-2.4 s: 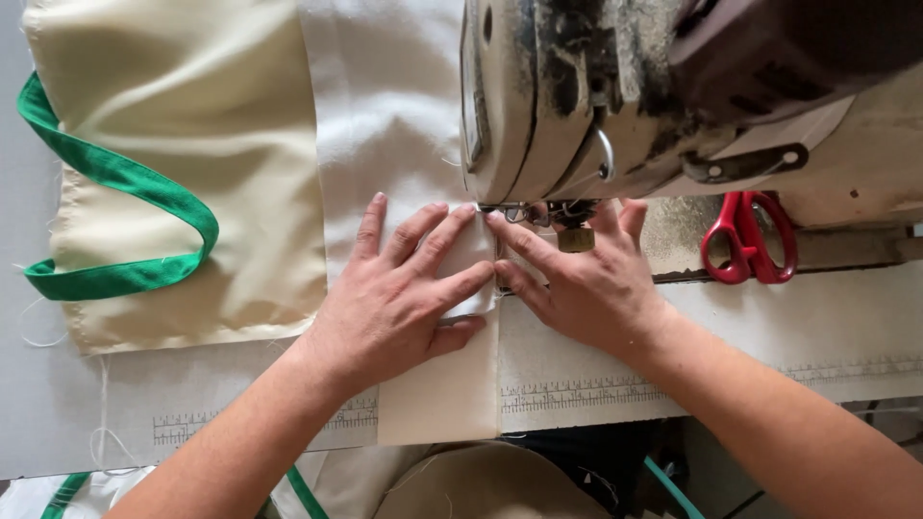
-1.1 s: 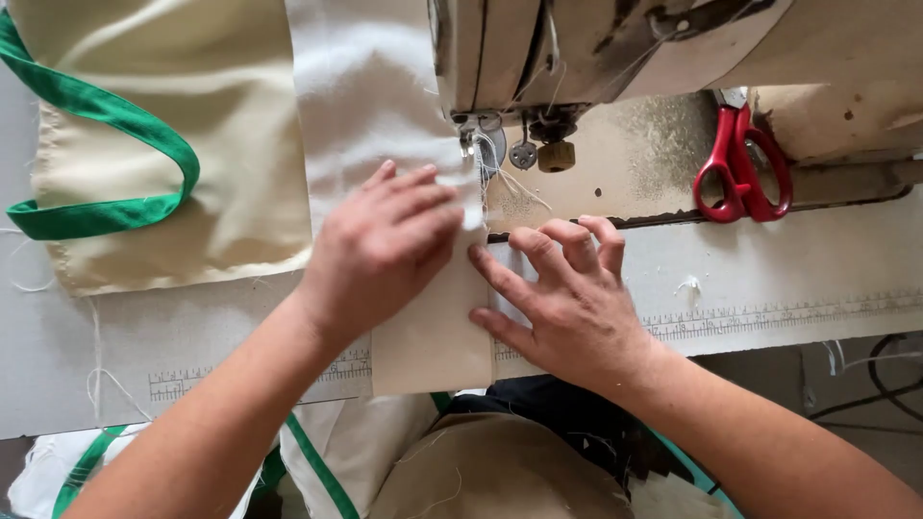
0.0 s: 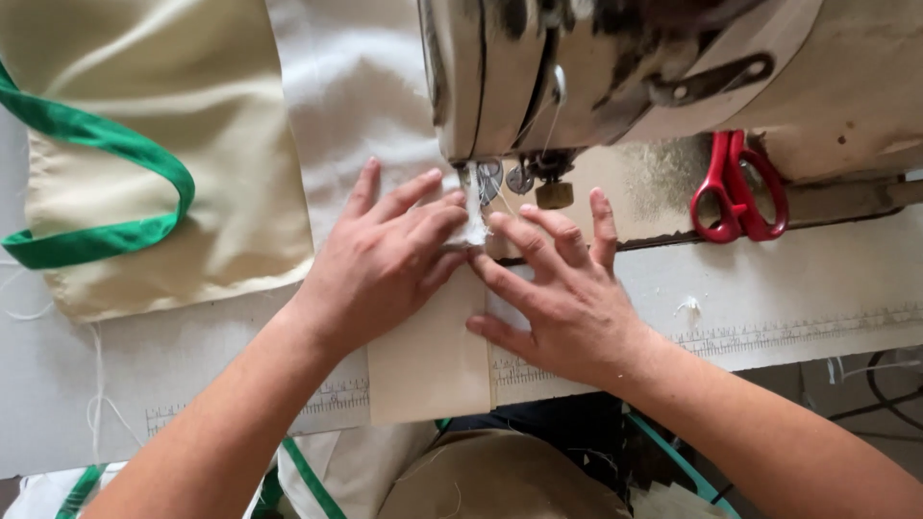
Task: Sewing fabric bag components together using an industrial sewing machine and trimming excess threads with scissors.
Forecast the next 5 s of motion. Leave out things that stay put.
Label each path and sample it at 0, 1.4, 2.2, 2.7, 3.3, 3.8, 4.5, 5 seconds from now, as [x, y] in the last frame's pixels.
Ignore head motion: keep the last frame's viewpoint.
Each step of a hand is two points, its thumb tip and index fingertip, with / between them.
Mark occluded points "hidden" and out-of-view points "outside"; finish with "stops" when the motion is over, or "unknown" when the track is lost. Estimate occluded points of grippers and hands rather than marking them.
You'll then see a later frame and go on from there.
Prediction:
cream and white fabric bag with green handle: [245, 137] [238, 158] [239, 153] [230, 141] [241, 139] [240, 100] [237, 79] [295, 56]
left hand: [457, 252]/[459, 224] [457, 201]/[441, 225] [453, 265]/[458, 237] [449, 267]/[458, 247] [464, 274]/[461, 239] [458, 226]/[456, 180] [460, 209]/[449, 165] [462, 218]/[454, 132]
right hand: [466, 326]/[473, 260] [463, 330]/[472, 266] [460, 328]/[472, 267] [459, 325]/[469, 266] [456, 318]/[465, 256] [458, 275]/[461, 194] unknown

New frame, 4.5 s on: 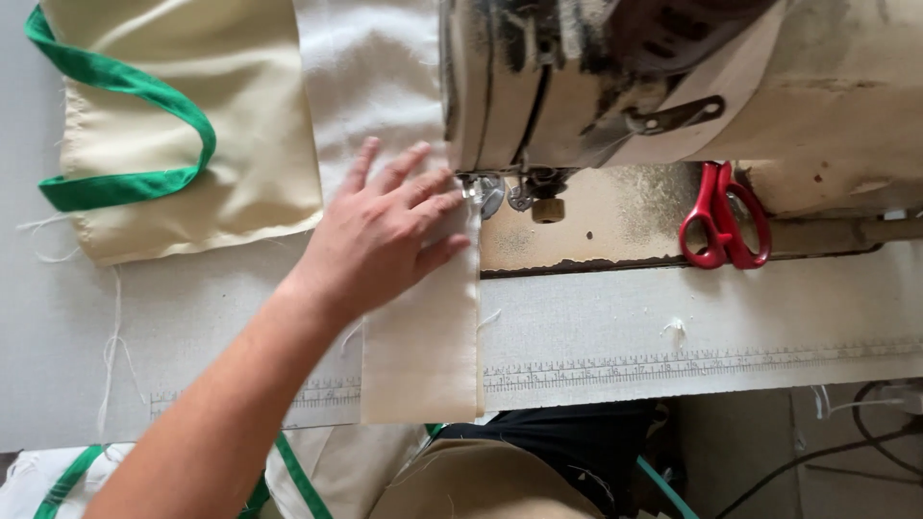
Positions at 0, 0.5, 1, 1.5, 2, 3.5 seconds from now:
cream and white fabric bag with green handle: [267, 101] [321, 82] [324, 110] [327, 118] [365, 304] [372, 266]
red-handled scissors: [720, 202] [720, 202] [713, 208] [654, 279] [601, 254] [714, 239]
left hand: [463, 229]/[455, 188] [464, 238]/[461, 158] [447, 192]/[427, 195] [431, 174]/[416, 193] [462, 239]/[450, 177] [431, 213]/[421, 139]

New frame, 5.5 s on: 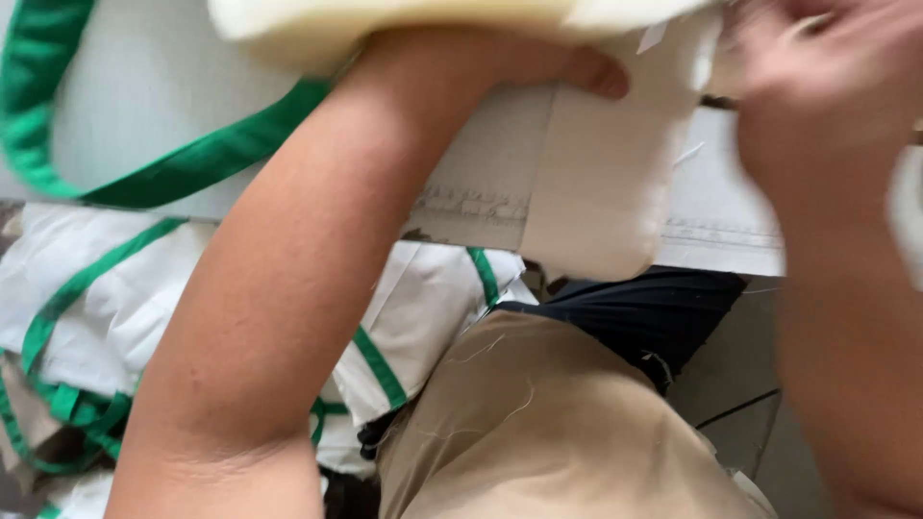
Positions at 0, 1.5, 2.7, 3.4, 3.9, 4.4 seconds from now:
cream and white fabric bag with green handle: [447, 22] [511, 93] [442, 124] [449, 121] [461, 123] [472, 91]
left hand: [664, 163]/[663, 61] [716, 351]/[703, 337] [695, 140]/[719, 31] [694, 144]/[727, 29] [690, 186]/[734, 66] [532, 249]/[650, 215]
right hand: [788, 55]/[760, 33] [702, 153]/[692, 148] outside outside [743, 338]/[700, 309] [588, 326]/[564, 314]

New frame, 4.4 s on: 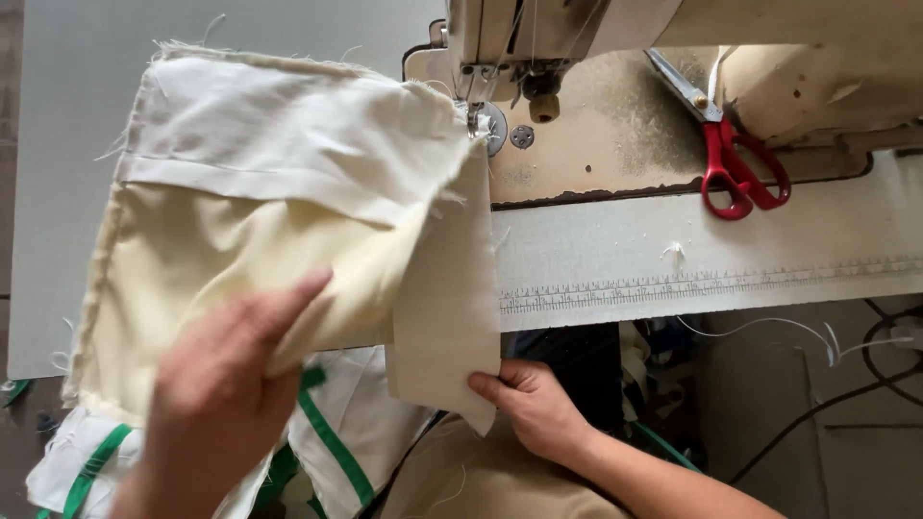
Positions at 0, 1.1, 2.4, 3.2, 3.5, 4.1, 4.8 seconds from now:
cream and white fabric bag with green handle: [281, 231] [310, 269] [306, 222] [320, 245] [309, 237] [316, 199] [308, 182]
left hand: [288, 319]/[330, 284] [475, 257]/[484, 229] [390, 317]/[410, 284] [487, 238]/[486, 195] [480, 241]/[485, 190] [485, 381]/[488, 270] [304, 176]/[321, 136]
right hand: [472, 378]/[458, 372] [491, 281]/[466, 280] [497, 348]/[490, 324] [500, 287]/[497, 289] [510, 295]/[490, 282] [491, 306]/[483, 309] [484, 362]/[474, 357]

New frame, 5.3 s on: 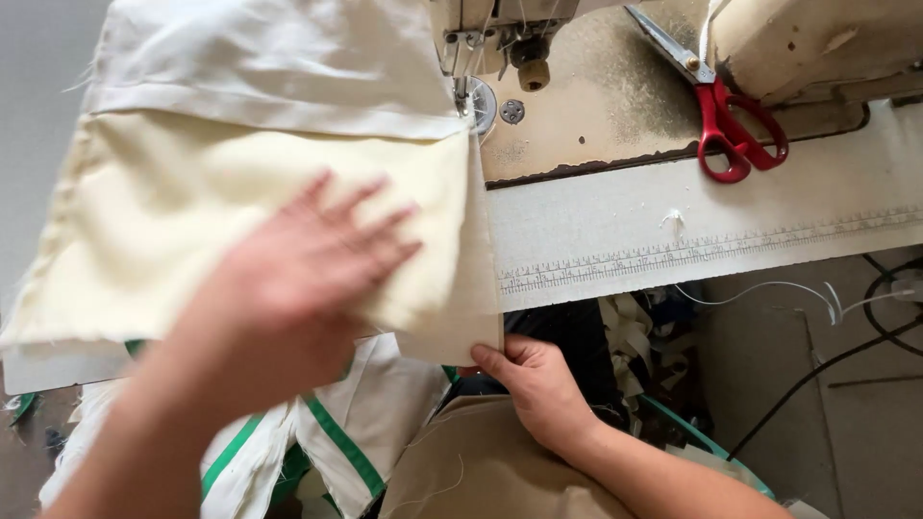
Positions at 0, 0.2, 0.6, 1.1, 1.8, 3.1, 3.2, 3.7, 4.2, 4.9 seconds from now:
cream and white fabric bag with green handle: [267, 159] [290, 191] [296, 197] [294, 194] [284, 137] [295, 128] [293, 128] [292, 128] [287, 129] [278, 107]
left hand: [350, 274]/[403, 230] [441, 346]/[470, 297] [463, 345]/[478, 305] [467, 353]/[494, 292] [464, 277]/[490, 225] [473, 244]/[469, 247] [468, 240]/[467, 243] [465, 241]/[465, 240] [484, 255]/[482, 248] [486, 219]/[469, 155]
right hand: [475, 350]/[463, 358] [475, 353]/[464, 365] [472, 355]/[461, 359] [488, 262]/[493, 222] [469, 189]/[476, 151] [505, 294]/[500, 274] [503, 293]/[496, 275] [510, 289]/[498, 273] [523, 278]/[490, 277] [520, 259]/[490, 256]

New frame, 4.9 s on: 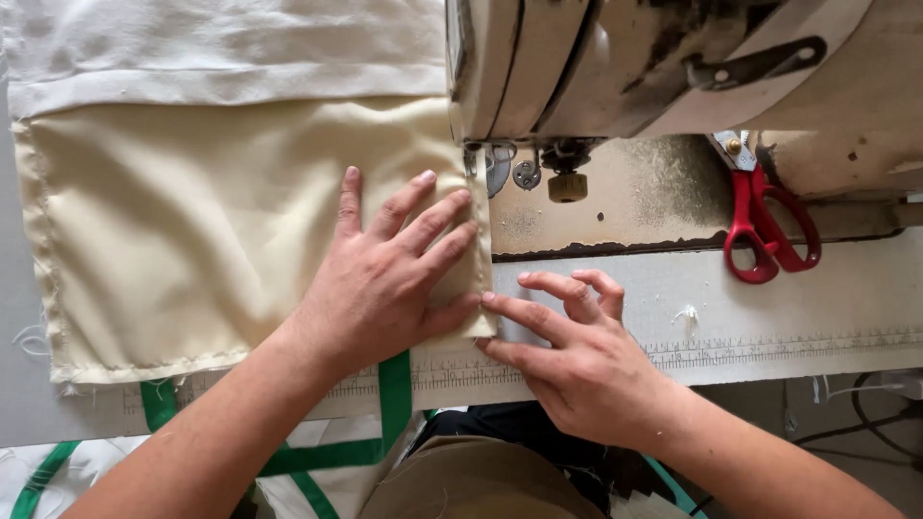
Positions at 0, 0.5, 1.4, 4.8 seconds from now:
cream and white fabric bag with green handle: [248, 159] [247, 125] [239, 87] [20, 239]
left hand: [484, 305]/[473, 226] [475, 257]/[459, 190] [463, 232]/[454, 143] [202, 175]/[135, 102]
right hand: [518, 357]/[484, 350] [503, 319]/[476, 304] [488, 262]/[463, 244] [637, 322]/[627, 317]

